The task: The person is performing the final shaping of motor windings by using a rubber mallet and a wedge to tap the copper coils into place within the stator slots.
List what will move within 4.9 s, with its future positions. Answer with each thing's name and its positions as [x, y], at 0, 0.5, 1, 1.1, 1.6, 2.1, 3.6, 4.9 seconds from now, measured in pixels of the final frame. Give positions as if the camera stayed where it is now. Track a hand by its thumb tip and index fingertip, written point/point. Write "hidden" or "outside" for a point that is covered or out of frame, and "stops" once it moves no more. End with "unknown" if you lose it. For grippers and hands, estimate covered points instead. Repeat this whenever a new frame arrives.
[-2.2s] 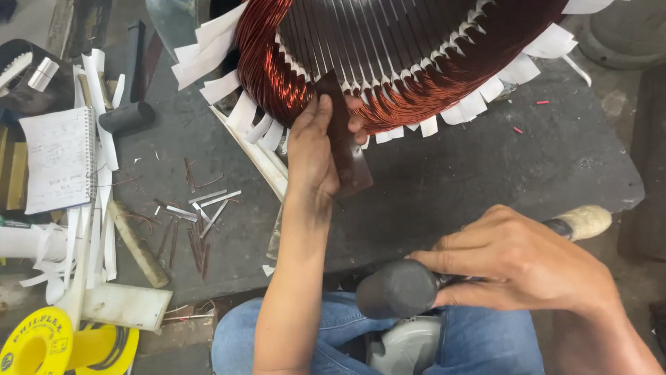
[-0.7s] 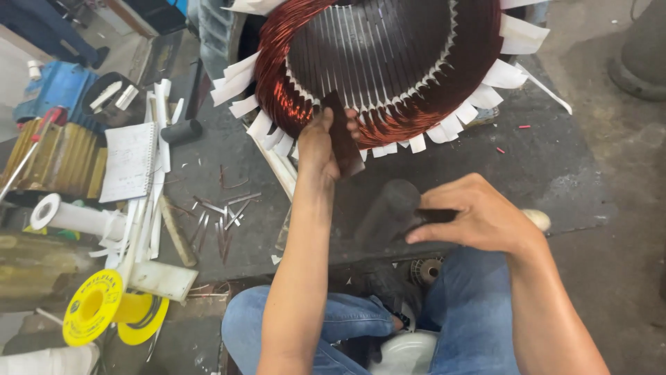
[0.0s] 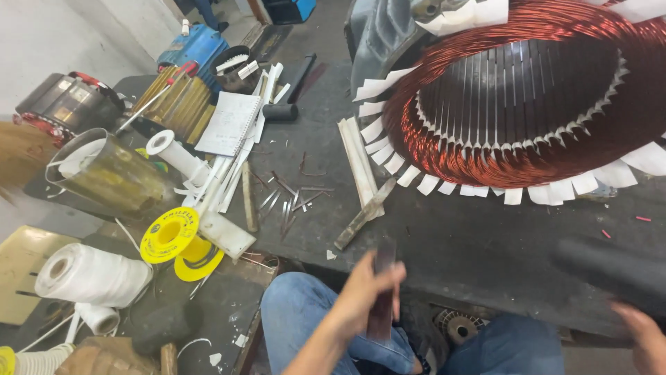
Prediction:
black rubber mallet with taped handle: [630, 286] outside [653, 301] [665, 300] outside outside [477, 176] [585, 266]
flat dark brown rectangular plate: [382, 292] [390, 315] [397, 338] [393, 306] [422, 182] [426, 155] hidden [416, 241]
right hand: [618, 310]/[604, 301] [638, 314]/[633, 333] outside/[662, 290] [659, 264]/[656, 274] [620, 279]/[632, 301] [630, 288]/[643, 328] [478, 177]/[480, 147] [625, 246]/[620, 241]

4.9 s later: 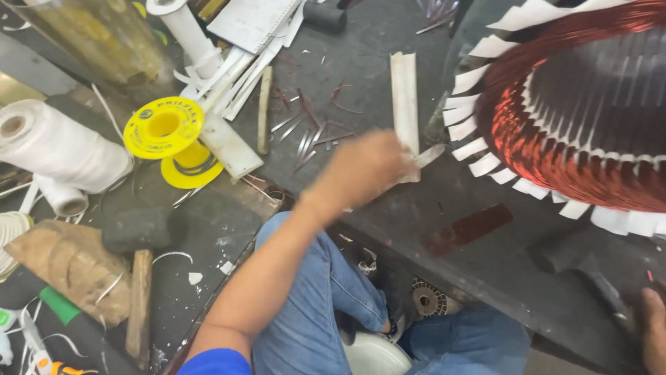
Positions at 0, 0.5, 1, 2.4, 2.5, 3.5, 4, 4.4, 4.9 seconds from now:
black rubber mallet with taped handle: [601, 286] [601, 286] [601, 286] [601, 286] [601, 286] [601, 286] [601, 286] [601, 286] [625, 310]
left hand: [411, 171]/[396, 162] [359, 130]/[360, 123] [393, 105]/[396, 102] [462, 152]/[448, 111] [468, 148]/[454, 101] [445, 146]/[434, 131] unknown
right hand: [648, 289]/[641, 281] [659, 295]/[659, 289] [651, 277]/[658, 265] [517, 123]/[515, 118] [518, 126]/[514, 120] [524, 112]/[513, 125] [512, 128]/[513, 123] [525, 127]/[522, 128] [594, 246]/[612, 242]

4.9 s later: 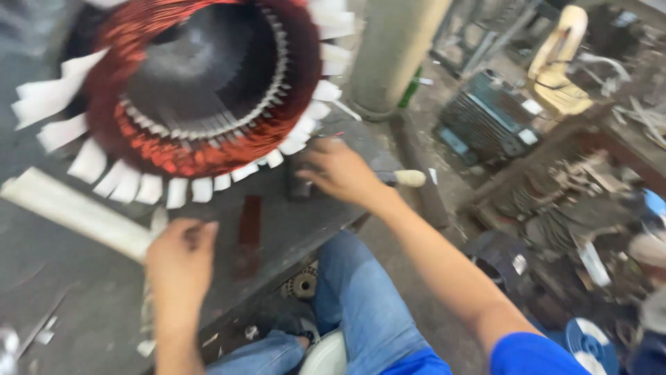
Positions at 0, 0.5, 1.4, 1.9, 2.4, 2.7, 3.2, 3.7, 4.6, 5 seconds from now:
black rubber mallet with taped handle: [349, 177] [351, 177] [368, 232] [353, 252] [340, 252] [321, 206] [324, 215] [303, 202] [309, 196] [331, 206]
flat dark brown rectangular plate: [248, 235] [248, 212] [186, 181] [193, 180] [199, 175] [192, 174] [194, 165] [192, 159] [183, 156] [179, 159]
left hand: [211, 223]/[203, 224] [258, 228]/[237, 224] [188, 159]/[190, 143] [193, 160]/[189, 140] [194, 158]/[174, 152] [192, 151]/[193, 136] [187, 148]/[173, 140] [193, 144]/[191, 130] [186, 138]/[187, 127] [183, 141]/[188, 130]
right hand: [298, 174]/[301, 163] [323, 182]/[330, 165] [357, 256]/[346, 231] [327, 275]/[312, 268] [317, 284]/[300, 267] [288, 245]/[269, 219] [298, 248]/[281, 226] [286, 234]/[268, 212] [288, 215]/[275, 197] [317, 227]/[301, 209]

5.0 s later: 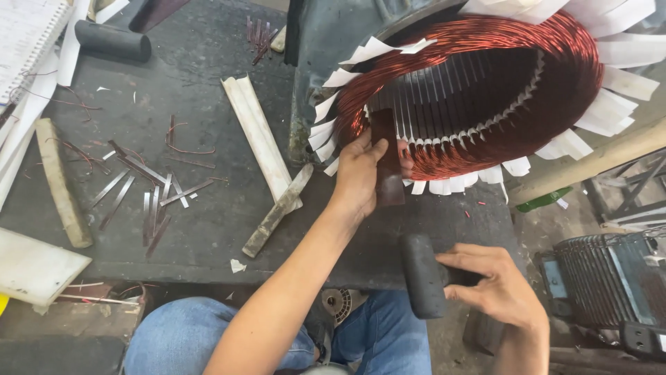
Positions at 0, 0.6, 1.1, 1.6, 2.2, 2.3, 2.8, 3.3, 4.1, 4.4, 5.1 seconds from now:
black rubber mallet with taped handle: [458, 277] [498, 275] [499, 278] [489, 266] [494, 228] [481, 190] [433, 168] [516, 295] [515, 266] [512, 245] [519, 268]
flat dark brown rectangular plate: [386, 157] [428, 224] [439, 182] [385, 135] [385, 132] [384, 134] [382, 132] [463, 211] [401, 229] stops
thin dark slot wedge strip: [189, 162] [189, 162] [189, 162] [189, 162] [189, 162] [189, 162] [189, 162] [189, 162] hidden hidden [231, 149]
left hand: [385, 140]/[394, 134] [431, 205]/[434, 197] [442, 213]/[443, 229] [392, 156]/[399, 175] [389, 155]/[393, 168] [387, 153]/[395, 169] [384, 149]/[395, 167] [476, 251]/[465, 265] [219, 122]/[220, 124] [134, 155]/[133, 148] [229, 157]/[232, 159]
right hand: [439, 289]/[434, 261] [448, 246]/[442, 259] [461, 199]/[451, 205] [497, 296]/[509, 279] [492, 260]/[507, 218] [473, 218]/[485, 185] [427, 190]/[437, 163] [511, 318]/[521, 280] [495, 230]/[500, 215] [500, 221]/[504, 219] [509, 240]/[507, 230]

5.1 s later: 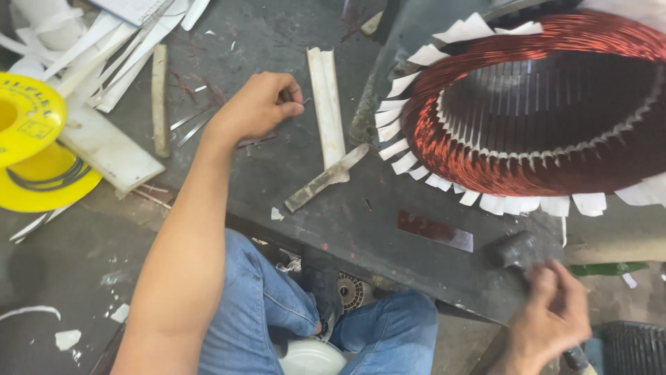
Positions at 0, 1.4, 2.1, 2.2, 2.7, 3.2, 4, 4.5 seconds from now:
thin dark slot wedge strip: [299, 102] [450, 123] [445, 122] [445, 119] [445, 120] [441, 120] [440, 120] hidden
left hand: [294, 109]/[296, 112] [403, 131]/[374, 79] [406, 135]/[377, 80] [406, 137]/[376, 80] [406, 122]/[370, 69] [405, 127]/[375, 55] [404, 125]/[372, 56] [391, 110]/[373, 56]
right hand: [549, 270]/[550, 258] [450, 136]/[450, 124] [443, 136]/[444, 123] [441, 136]/[442, 123] [438, 137]/[444, 120] [436, 134]/[435, 118] [435, 134]/[437, 120] [441, 123]/[441, 112]

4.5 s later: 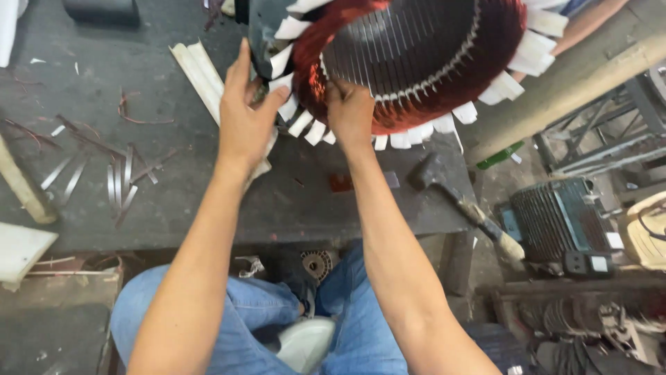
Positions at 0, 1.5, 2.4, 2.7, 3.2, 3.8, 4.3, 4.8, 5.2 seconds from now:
black rubber mallet with taped handle: [463, 206] [466, 214] [462, 206] [479, 222] [435, 290] [400, 237] [407, 221] [403, 223] [397, 223]
flat dark brown rectangular plate: [362, 181] [362, 181] [367, 188] [347, 192] [337, 164] [338, 164] [336, 162] [337, 158] [340, 157]
left hand: [282, 88]/[242, 39] [290, 122]/[297, 132] [372, 196]/[374, 174] [365, 184]/[366, 170] [344, 124]/[348, 115] [336, 117]/[349, 118] [334, 116]/[348, 115] stops
right hand: [332, 85]/[329, 74] [425, 166]/[430, 166] [454, 195]/[463, 189] [484, 217]/[478, 208] [440, 289]/[415, 270] [377, 251]/[369, 238] [378, 236]/[386, 230] [376, 236]/[376, 227] [374, 234]/[380, 230]

